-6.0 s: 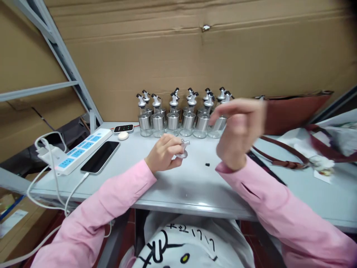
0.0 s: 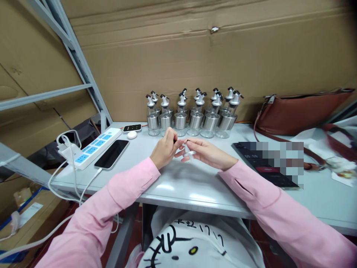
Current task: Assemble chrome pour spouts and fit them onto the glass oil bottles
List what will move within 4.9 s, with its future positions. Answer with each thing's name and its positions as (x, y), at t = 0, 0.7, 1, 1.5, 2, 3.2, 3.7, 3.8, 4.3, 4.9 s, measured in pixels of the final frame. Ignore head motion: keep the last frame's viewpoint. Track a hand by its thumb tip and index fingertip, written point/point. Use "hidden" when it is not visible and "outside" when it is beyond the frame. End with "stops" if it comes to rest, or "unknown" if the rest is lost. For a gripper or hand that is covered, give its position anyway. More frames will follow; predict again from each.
chrome pour spout body: (189, 151) (193, 141) (196, 139) (196, 139) (196, 139) (198, 138) (195, 142) (195, 142) (201, 132) (193, 134)
small black spout cap: (188, 141) (195, 132) (198, 128) (199, 129) (199, 128) hidden hidden hidden hidden hidden
black ribbed stopper: hidden (182, 137) (184, 135) (185, 136) (186, 137) (189, 140) (187, 144) (187, 145) (191, 143) (189, 139)
left hand: (182, 140)/(176, 141) (181, 141)/(181, 136) (180, 140)/(182, 136) (182, 141)/(184, 136) (183, 142)/(184, 138) (184, 146)/(187, 142) (184, 148)/(188, 145) (184, 148)/(189, 145) (184, 145)/(189, 144) (181, 144)/(187, 141)
right hand: (186, 144)/(180, 148) (192, 133)/(186, 137) (195, 131)/(189, 135) (196, 131)/(190, 135) (196, 130)/(190, 135) (198, 127)/(191, 134) (194, 131)/(188, 137) (194, 131)/(187, 137) (204, 122)/(198, 128) (197, 128)/(192, 130)

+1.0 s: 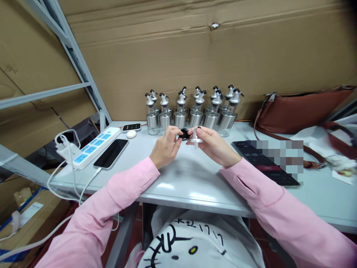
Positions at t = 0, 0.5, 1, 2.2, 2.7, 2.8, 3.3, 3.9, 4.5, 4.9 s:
chrome pour spout body: (196, 138) (197, 138) (196, 138) (198, 137) (195, 141) (195, 141) (201, 131) (193, 133) (192, 133) (190, 134)
black ribbed stopper: (184, 134) (185, 135) (186, 136) (189, 139) (188, 143) (187, 144) (191, 142) (189, 138) (189, 138) (186, 138)
left hand: (181, 139)/(182, 135) (182, 140)/(184, 135) (183, 141)/(184, 137) (184, 145)/(187, 141) (184, 147)/(189, 144) (184, 147)/(189, 144) (184, 144)/(189, 143) (182, 143)/(187, 140) (184, 144)/(186, 137) (181, 144)/(189, 131)
right hand: (195, 129)/(189, 134) (196, 130)/(190, 134) (196, 128)/(190, 134) (198, 126)/(191, 133) (194, 129)/(188, 136) (194, 130)/(187, 136) (204, 121)/(198, 127) (197, 127)/(192, 128) (195, 129)/(192, 127) (193, 131)/(191, 129)

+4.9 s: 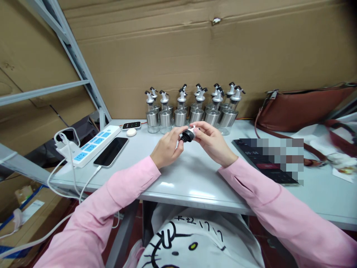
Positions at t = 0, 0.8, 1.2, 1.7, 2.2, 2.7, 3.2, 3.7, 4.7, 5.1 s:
chrome pour spout body: (191, 132) (190, 132) (189, 130) (187, 131) (185, 133) (186, 133) (184, 135) (183, 138) stops
black ribbed stopper: (187, 136) (187, 137) (187, 135) (186, 136) (184, 137) (185, 137) (185, 139) (184, 142) stops
left hand: (181, 142)/(189, 129) (181, 143)/(191, 130) (182, 142)/(188, 129) (186, 143)/(188, 129) (182, 144)/(187, 133) (184, 143)/(189, 131) (184, 146)/(179, 145) (184, 147)/(178, 148) stops
right hand: (194, 129)/(192, 127) (193, 130)/(191, 127) (189, 139)/(189, 126) (189, 143)/(186, 131) (187, 144)/(187, 135) (188, 143)/(186, 132) (189, 144)/(184, 135) (186, 145)/(181, 138) (183, 146)/(185, 141) (183, 144)/(188, 143)

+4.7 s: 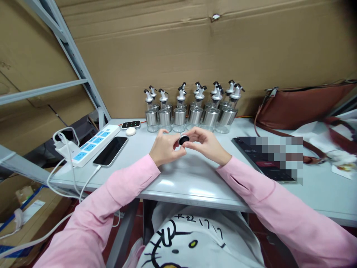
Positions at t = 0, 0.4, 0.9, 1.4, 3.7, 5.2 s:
left hand: (182, 147)/(177, 148) (183, 147)/(178, 149) (187, 142)/(180, 145) (186, 141)/(181, 141) (185, 148)/(191, 141) (186, 149)/(192, 143)
right hand: (182, 145)/(185, 139) (183, 142)/(187, 141) (186, 138)/(190, 138) (186, 138)/(190, 137) (183, 146)/(178, 144) (190, 128)/(193, 128)

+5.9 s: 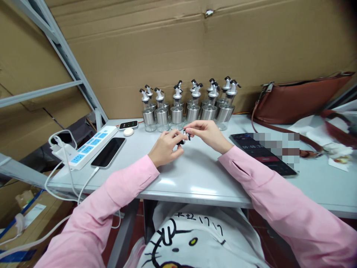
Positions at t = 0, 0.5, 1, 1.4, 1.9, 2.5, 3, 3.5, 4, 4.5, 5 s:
chrome pour spout body: (184, 136) (184, 137) (182, 138) (181, 142) stops
black spout lever: (189, 136) (189, 137) (187, 138) (186, 141) (185, 139) (186, 139) (186, 139) (184, 131) (184, 130) (184, 130) (182, 135)
left hand: (179, 146)/(187, 141) (178, 146)/(187, 142) (176, 147)/(185, 140) (176, 150)/(185, 136) (176, 148)/(184, 130) (178, 148)/(186, 130) (178, 148)/(184, 136) (179, 147)/(184, 131) (178, 147)/(183, 129) (177, 146)/(184, 128) (180, 150)/(185, 132)
right hand: (185, 130)/(185, 130) (184, 130)/(184, 131) (184, 131)/(183, 133) (181, 136)/(182, 139) (183, 134)/(182, 135) (183, 134)/(184, 135) (183, 134)/(186, 127) (186, 131)/(183, 135) (186, 134)/(183, 138) (186, 133)/(184, 138) (179, 141)/(181, 145)

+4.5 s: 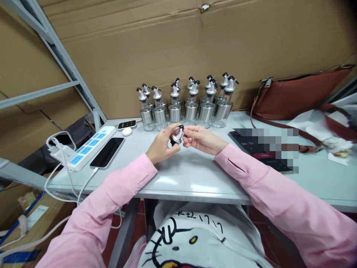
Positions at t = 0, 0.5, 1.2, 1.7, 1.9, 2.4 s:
left hand: (176, 145)/(182, 127) (179, 148)/(183, 130) (181, 146)/(184, 128) stops
right hand: (184, 131)/(182, 136) (177, 139)/(179, 144) (179, 136)/(181, 141) (179, 135)/(181, 139) (179, 134)/(180, 139) (176, 137)/(180, 141)

